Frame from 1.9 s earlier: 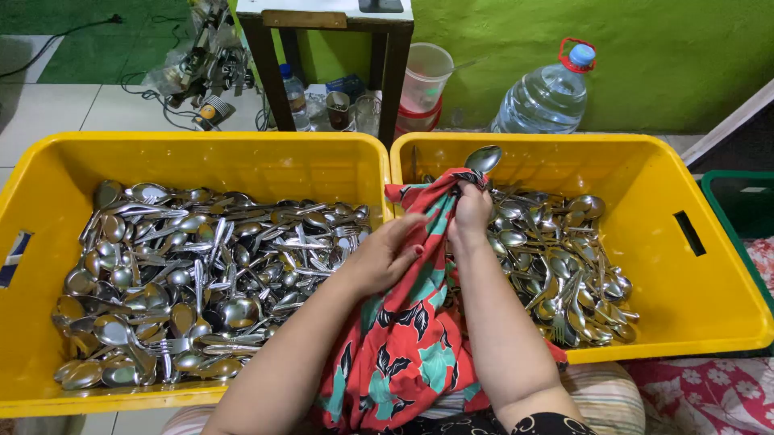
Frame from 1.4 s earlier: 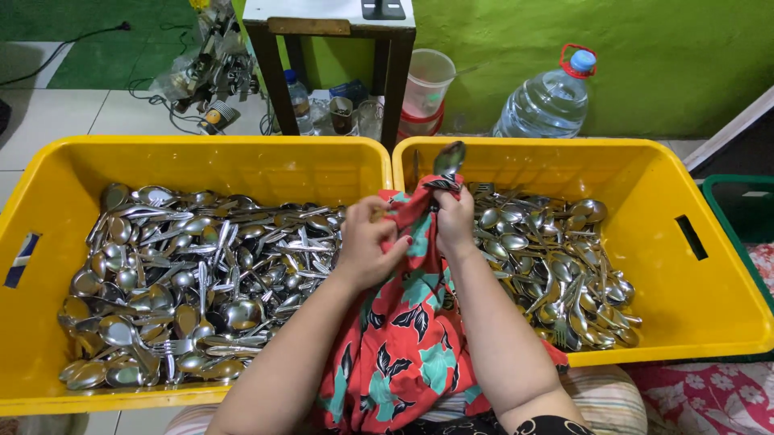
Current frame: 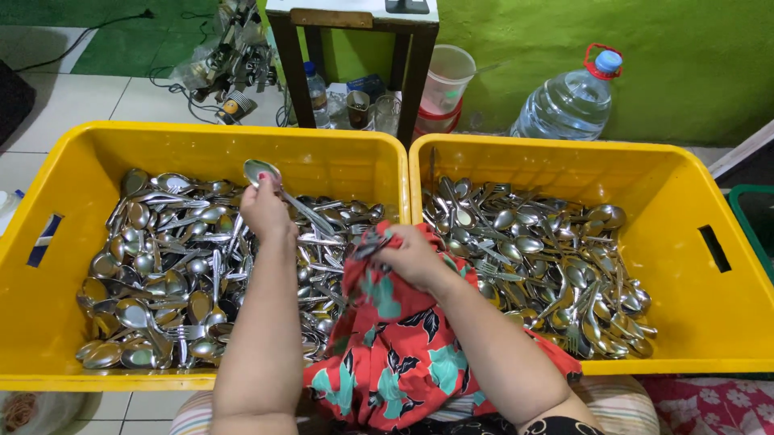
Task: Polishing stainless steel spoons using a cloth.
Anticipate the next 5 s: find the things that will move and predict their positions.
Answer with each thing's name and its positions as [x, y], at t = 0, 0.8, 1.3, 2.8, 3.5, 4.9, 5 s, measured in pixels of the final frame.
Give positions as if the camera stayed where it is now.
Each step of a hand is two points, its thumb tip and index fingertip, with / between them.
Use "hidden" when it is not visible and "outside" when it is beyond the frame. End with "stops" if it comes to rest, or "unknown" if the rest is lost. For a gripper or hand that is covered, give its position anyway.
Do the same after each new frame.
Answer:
red floral cloth: [405, 338] [399, 323] [399, 321] [400, 315] [394, 315] [415, 309] [415, 309]
stainless steel spoon: [288, 198] [457, 189] hidden hidden hidden hidden hidden
stainless steel spoon: hidden hidden hidden hidden [338, 213] [420, 208] [423, 208]
left hand: [261, 175]/[271, 181] [360, 192]/[362, 199] [314, 285]/[307, 262] [294, 270]/[295, 278] [317, 185]/[325, 190] [407, 229]/[423, 233] [409, 228]/[421, 231]
right hand: [368, 258]/[367, 247] [417, 207]/[418, 205] [384, 221]/[386, 208] [382, 213]/[382, 205] [398, 205]/[404, 190] [421, 200]/[436, 177] [426, 196]/[440, 176]

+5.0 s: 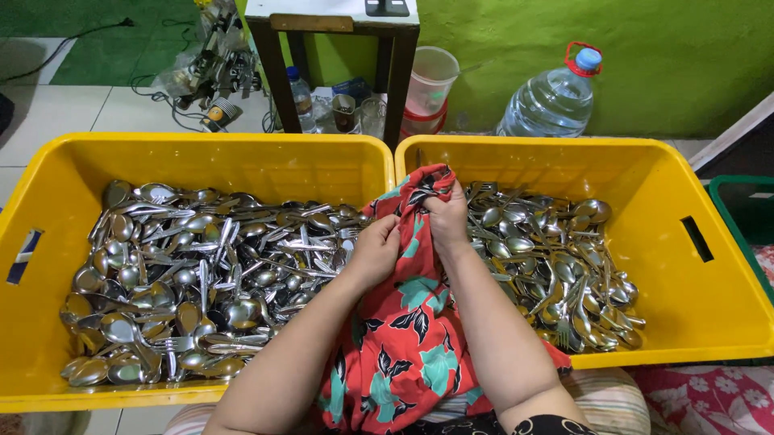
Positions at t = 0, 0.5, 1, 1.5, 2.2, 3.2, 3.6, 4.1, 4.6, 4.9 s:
red floral cloth: [405, 312] [407, 311] [406, 312] [405, 319] [407, 315] [404, 317] [401, 317] [400, 329] [393, 338] [391, 341]
stainless steel spoon: [409, 210] [408, 206] [423, 209] [400, 194] [462, 182] [436, 187] [410, 188] [377, 213] [340, 207] [331, 209]
left hand: [396, 230]/[408, 234] [394, 228]/[400, 233] [402, 230]/[404, 233] [388, 222]/[391, 226] [410, 240]/[409, 247] [414, 241]/[404, 245] [383, 215]/[381, 220] [369, 205]/[370, 217] [327, 190]/[333, 197] [317, 193]/[322, 199]
right hand: [412, 198]/[424, 177] [406, 197]/[419, 179] [453, 186]/[445, 181] [394, 206]/[395, 197] [463, 181]/[470, 172] [431, 187]/[434, 179] [412, 197]/[411, 194] [380, 227]/[374, 226] [363, 247]/[357, 247] [361, 266]/[359, 265]

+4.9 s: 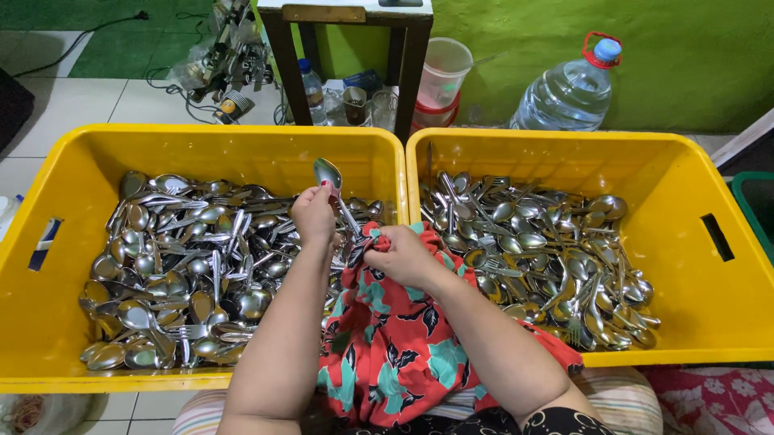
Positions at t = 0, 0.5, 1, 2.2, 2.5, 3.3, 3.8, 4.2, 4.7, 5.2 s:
red floral cloth: [399, 336] [396, 335] [396, 319] [395, 318] [397, 312] [397, 311] [403, 300] [411, 305] [416, 301] [419, 306]
stainless steel spoon: [341, 203] [340, 206] [478, 192] hidden hidden hidden hidden hidden hidden hidden
stainless steel spoon: hidden hidden hidden hidden hidden [333, 210] [398, 190] [425, 205] [427, 200] [442, 204]
left hand: [326, 186]/[332, 193] [328, 181]/[334, 188] [349, 187]/[349, 193] [327, 209]/[322, 214] [323, 198]/[326, 191] [334, 190]/[333, 207] [355, 188]/[357, 190] [407, 226]/[405, 243] [408, 221]/[407, 240] [422, 227]/[422, 241]
right hand: [370, 260]/[368, 259] [365, 253]/[363, 249] [417, 200]/[423, 197] [386, 208]/[391, 199] [416, 189]/[411, 193] [416, 185]/[416, 186] [415, 189]/[435, 167] [431, 183]/[434, 174] [430, 189]/[443, 163] [474, 172]/[473, 177]

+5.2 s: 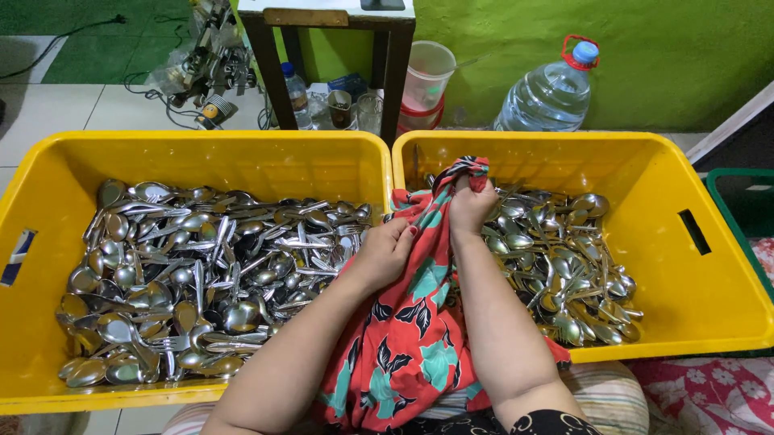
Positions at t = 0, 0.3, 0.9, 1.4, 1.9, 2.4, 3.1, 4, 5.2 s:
stainless steel spoon: [429, 205] [417, 201] [429, 210] [409, 184] [425, 205] [413, 184] [420, 204] [420, 178] [426, 177]
left hand: [410, 229]/[410, 243] [405, 227]/[404, 245] [415, 235]/[413, 247] [400, 226]/[398, 240] [411, 237]/[408, 249] [403, 229]/[401, 241] [406, 229]/[401, 243] [393, 214]/[391, 221] [396, 215]/[383, 201]
right hand: [460, 173]/[459, 178] [433, 186]/[436, 174] [457, 171]/[458, 184] [410, 186]/[417, 178] [450, 171]/[444, 176] [425, 186]/[424, 190] [458, 175]/[449, 181] [411, 190]/[410, 184] [419, 189]/[424, 185]

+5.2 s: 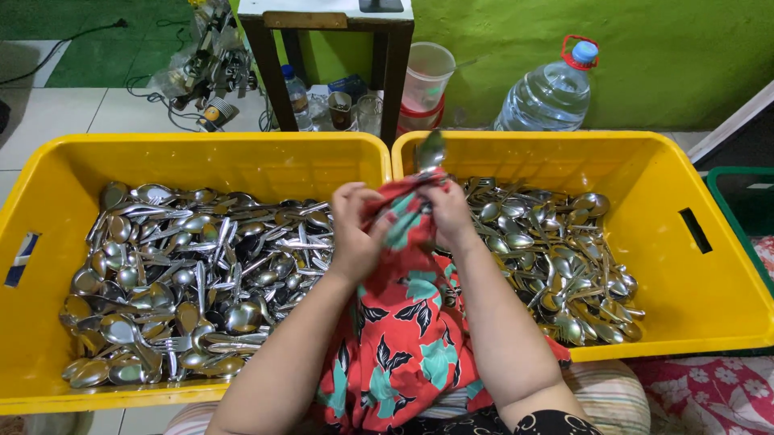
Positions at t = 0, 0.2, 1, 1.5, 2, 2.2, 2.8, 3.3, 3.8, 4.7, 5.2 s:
red floral cloth: [402, 309] [394, 325] [390, 333] [388, 330] [388, 328] [385, 324] [382, 315] [382, 312] [385, 313] [384, 308] [382, 305]
stainless steel spoon: [424, 176] [372, 208] [323, 204] [321, 209] [370, 194] [391, 185] hidden hidden hidden hidden hidden
left hand: [394, 214]/[382, 201] [374, 202]/[373, 212] [310, 181]/[317, 196] [310, 182]/[316, 189] [345, 189]/[354, 189] [339, 193]/[342, 191] [325, 295]/[308, 260] [304, 267]/[301, 271] [297, 273]/[296, 274] [295, 268]/[296, 270] [281, 278]/[281, 282]
right hand: [418, 188]/[423, 185] [374, 225]/[371, 225] [350, 261]/[354, 267] [349, 261]/[349, 254] [356, 237]/[357, 233] [369, 222]/[372, 223] [353, 233]/[386, 189] [348, 243]/[385, 185] [351, 239]/[386, 182] [350, 233]/[385, 179] [355, 229]/[390, 176]

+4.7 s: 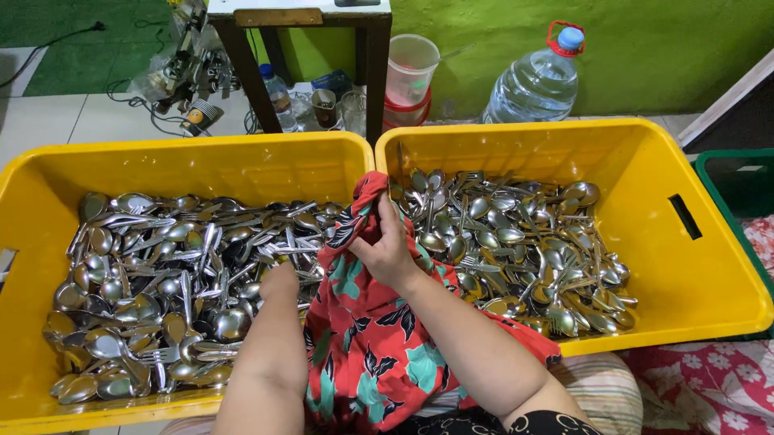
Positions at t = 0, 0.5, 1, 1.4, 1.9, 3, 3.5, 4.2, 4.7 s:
red floral cloth: [373, 314] [371, 311] [369, 311] [368, 309] [371, 309] [380, 304] [391, 306] stops
stainless steel spoon: hidden hidden hidden hidden hidden [334, 195] [392, 202] stops
left hand: [286, 272]/[288, 274] [273, 283]/[274, 287] [271, 282]/[268, 288] [295, 298]/[278, 293] [304, 316]/[289, 291] [316, 216]/[325, 214] [382, 231]/[388, 235] stops
right hand: [334, 239]/[369, 181] [339, 235]/[373, 179] [340, 234]/[371, 181] [340, 234]/[369, 181] [339, 234]/[367, 180] [405, 185]/[407, 168] [404, 186]/[403, 173] [402, 184]/[419, 170] [407, 180]/[416, 173]

